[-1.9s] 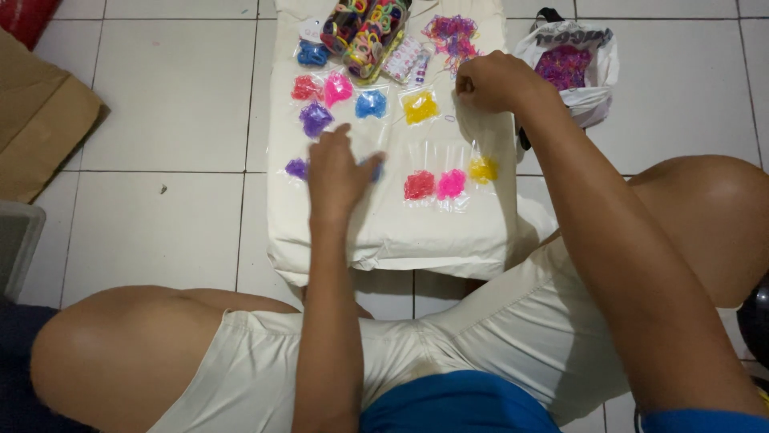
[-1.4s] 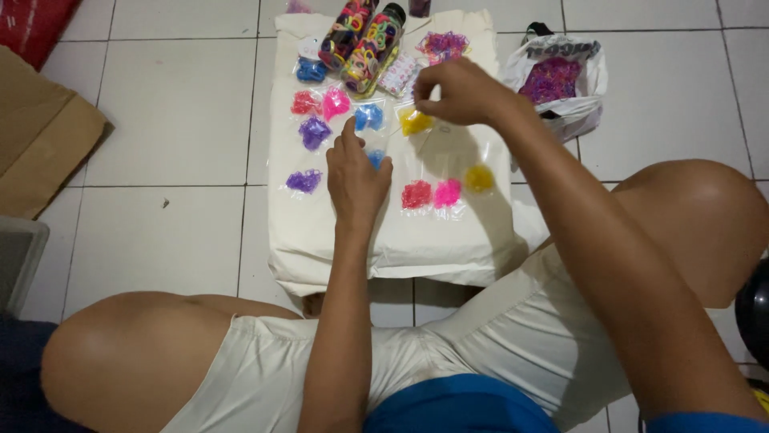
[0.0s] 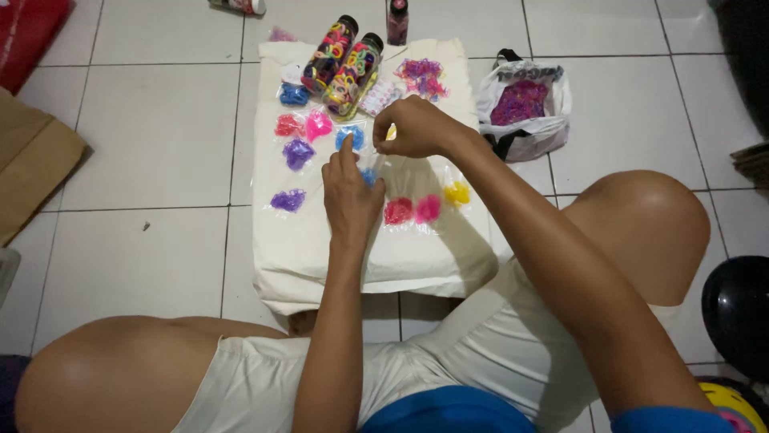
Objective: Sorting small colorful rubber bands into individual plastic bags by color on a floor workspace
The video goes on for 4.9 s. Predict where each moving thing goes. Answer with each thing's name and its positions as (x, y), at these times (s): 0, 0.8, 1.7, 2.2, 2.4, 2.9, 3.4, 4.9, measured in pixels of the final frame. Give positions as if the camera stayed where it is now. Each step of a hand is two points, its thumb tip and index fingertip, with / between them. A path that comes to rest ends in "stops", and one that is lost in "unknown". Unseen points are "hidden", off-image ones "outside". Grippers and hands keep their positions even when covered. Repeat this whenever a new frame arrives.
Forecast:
small clear bag of purple rubber bands: (287, 200) (287, 200) (287, 200) (287, 200) (287, 200) (290, 200) (292, 200) (348, 183)
small clear bag of blue rubber bands: (368, 176) (369, 175) (350, 185) (339, 191) stops
single purple rubber band: (424, 145) (424, 145) (424, 145) hidden hidden hidden (413, 128) (360, 145)
left hand: (380, 186)/(351, 136) (379, 187)/(350, 138) (361, 183)/(325, 144) (395, 173)/(397, 160) (397, 176)/(399, 171) (343, 139)/(340, 113) (298, 197)/(274, 177) (346, 174)/(343, 155)
right hand: (381, 150)/(381, 147) (380, 168)/(372, 165) (461, 99)/(442, 100) (432, 148)/(429, 139) (434, 146)/(431, 143) (431, 138)/(425, 137) (433, 128)/(421, 126) (371, 144)/(365, 138)

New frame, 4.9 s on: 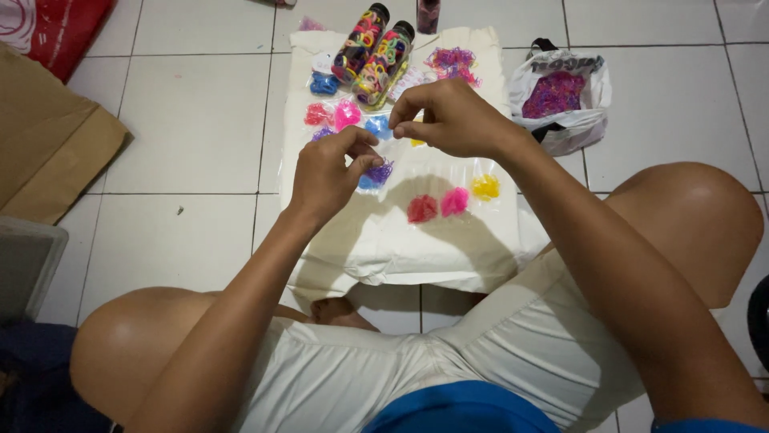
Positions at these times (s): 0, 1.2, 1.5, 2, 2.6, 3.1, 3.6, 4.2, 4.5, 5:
small clear bag of purple rubber bands: (379, 171) (385, 166) (376, 164) (331, 169) (329, 184) (327, 198) stops
left hand: (376, 163)/(374, 144) (392, 180)/(384, 144) (390, 180)/(384, 147) (335, 185)/(334, 154) (360, 177)/(355, 142) (420, 218)/(416, 215) (412, 207)/(411, 198) (383, 165)/(388, 132) (385, 171)/(386, 157) (385, 162)/(381, 150)
right hand: (403, 133)/(397, 127) (384, 148)/(391, 144) (381, 146)/(389, 145) (474, 155)/(460, 147) (480, 102)/(463, 91) (460, 105)/(460, 103) (455, 105)/(459, 105) (462, 105)/(460, 104) (465, 100)/(458, 98) (458, 104)/(457, 105)

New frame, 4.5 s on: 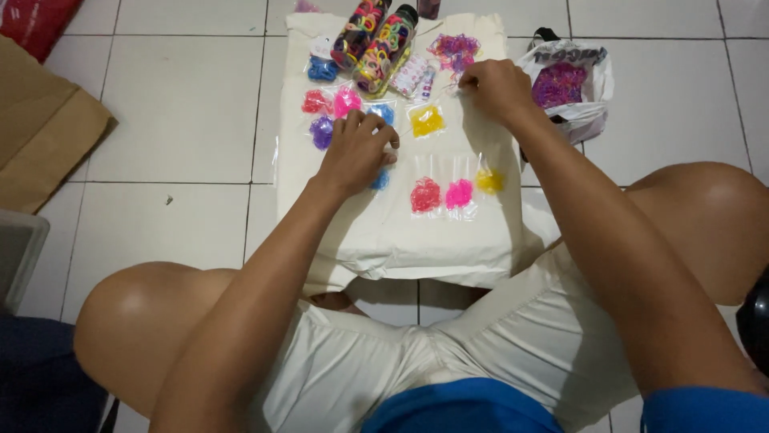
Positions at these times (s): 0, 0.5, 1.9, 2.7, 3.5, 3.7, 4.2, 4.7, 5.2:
small clear bag of purple rubber bands: (333, 185) (333, 185) (333, 185) (333, 185) (330, 187) (329, 183) (364, 166) (369, 166) (348, 176)
left hand: (390, 159)/(391, 145) (392, 150)/(387, 138) (383, 140)/(386, 138) (359, 141)/(363, 131) (347, 159)/(349, 143) (345, 150)/(347, 137) (371, 142)/(370, 136) (378, 136)/(376, 133) (344, 144)/(350, 146)
right hand: (472, 89)/(464, 86) (465, 93)/(464, 94) (500, 81)/(485, 77) (475, 80)/(476, 72) (471, 82)/(473, 85) (467, 87)/(467, 91) (402, 125)/(401, 128) (398, 132)/(388, 133) (438, 84)/(428, 87)

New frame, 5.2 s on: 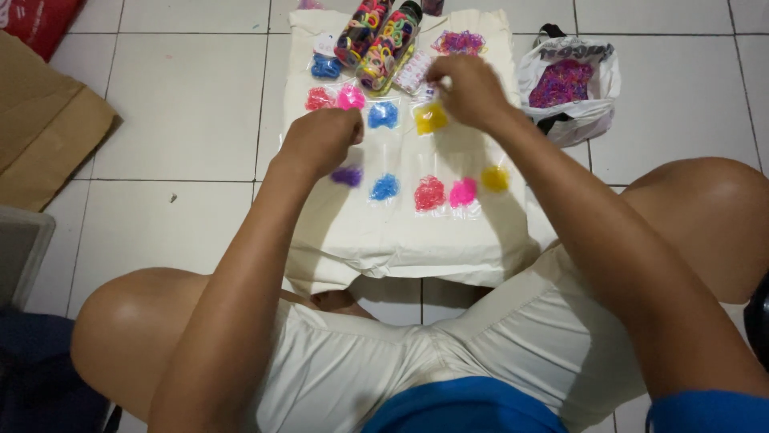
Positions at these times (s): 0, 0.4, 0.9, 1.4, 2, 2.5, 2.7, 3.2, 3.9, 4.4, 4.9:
small clear bag of purple rubber bands: (347, 174) (336, 188) (336, 188) (362, 173) (367, 169) (376, 164) (372, 167) (367, 166) (329, 182) (331, 184) (336, 187)
left hand: (344, 142)/(351, 144) (342, 145)/(335, 142) (343, 135)/(344, 123) (359, 140)/(367, 139) (365, 131)/(369, 132) (377, 130)/(378, 130) (381, 131)/(380, 131) (381, 131)/(383, 132) (338, 143)/(336, 145) (341, 144)/(338, 146) (346, 137)/(347, 127)
right hand: (440, 81)/(430, 84) (470, 77)/(471, 75) (466, 82)/(469, 81) (413, 94)/(411, 93) (475, 99)/(472, 90) (412, 109)/(408, 104) (399, 124)/(395, 119) (398, 132)/(396, 129) (484, 95)/(473, 92) (468, 97)/(469, 99) (493, 110)/(485, 100)

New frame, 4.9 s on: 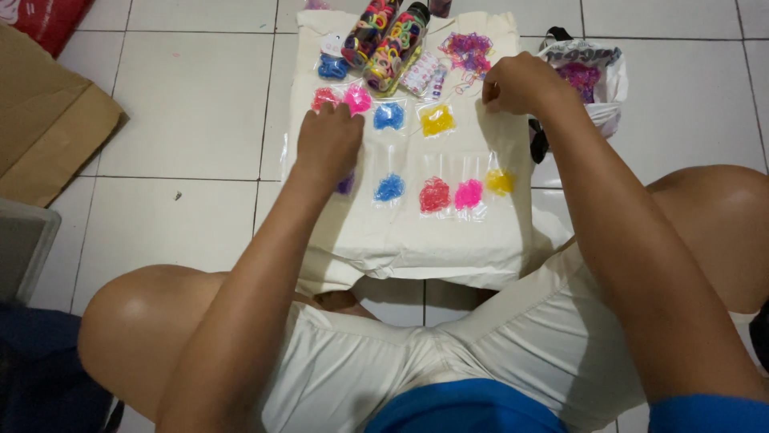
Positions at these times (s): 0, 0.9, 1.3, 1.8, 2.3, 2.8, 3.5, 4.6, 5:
small clear bag of blue rubber bands: (388, 186) (388, 186) (388, 186) (388, 186) (388, 186) (388, 190) (387, 194) (401, 176) (409, 165)
small clear bag of yellow rubber bands: (500, 180) (499, 178) (491, 143) (471, 148) (510, 184) stops
left hand: (351, 136)/(352, 127) (479, 239)/(484, 190) (470, 201)/(465, 170) (470, 169)/(470, 133) (464, 209)/(471, 172) (441, 186)/(431, 132) (375, 161)/(382, 158) (400, 142)/(396, 139) (397, 136)/(394, 133)
right hand: (498, 111)/(490, 101) (511, 154)/(510, 150) (515, 104)/(510, 101) (493, 112)/(490, 109) (499, 125)/(500, 117) (475, 91)/(468, 88) (469, 88)/(480, 86) (411, 133)/(412, 143) (416, 140)/(421, 140)

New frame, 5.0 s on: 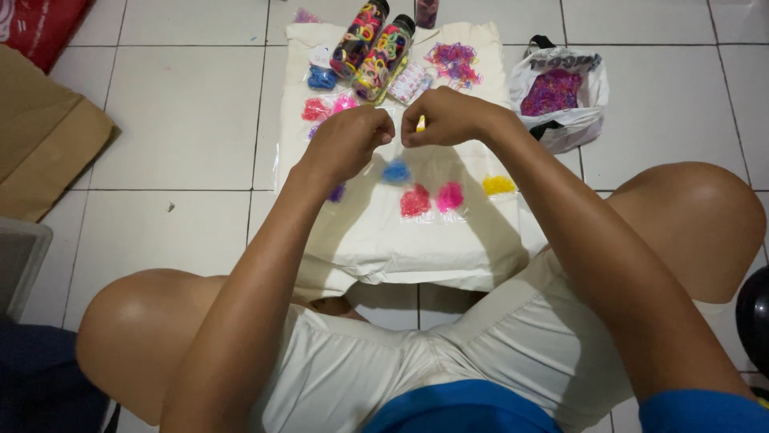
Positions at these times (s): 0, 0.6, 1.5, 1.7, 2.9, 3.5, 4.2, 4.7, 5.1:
small clear bag of blue rubber bands: (396, 170) (402, 173) (395, 183) (395, 184) (393, 190) stops
left hand: (386, 142)/(384, 139) (383, 147)/(380, 147) (384, 160)/(378, 158) (386, 161)/(378, 158) (387, 166)/(377, 162) (386, 167)/(378, 162) (385, 166)/(381, 154) (369, 172)/(370, 162) (370, 173)/(370, 163)
right hand: (405, 145)/(410, 146) (416, 134)/(404, 128) (452, 102)/(441, 95) (454, 98)/(453, 99) (457, 91)/(458, 89) (452, 93)/(450, 96) (456, 108)/(454, 100) (463, 107)/(460, 102) (462, 121)/(459, 99)

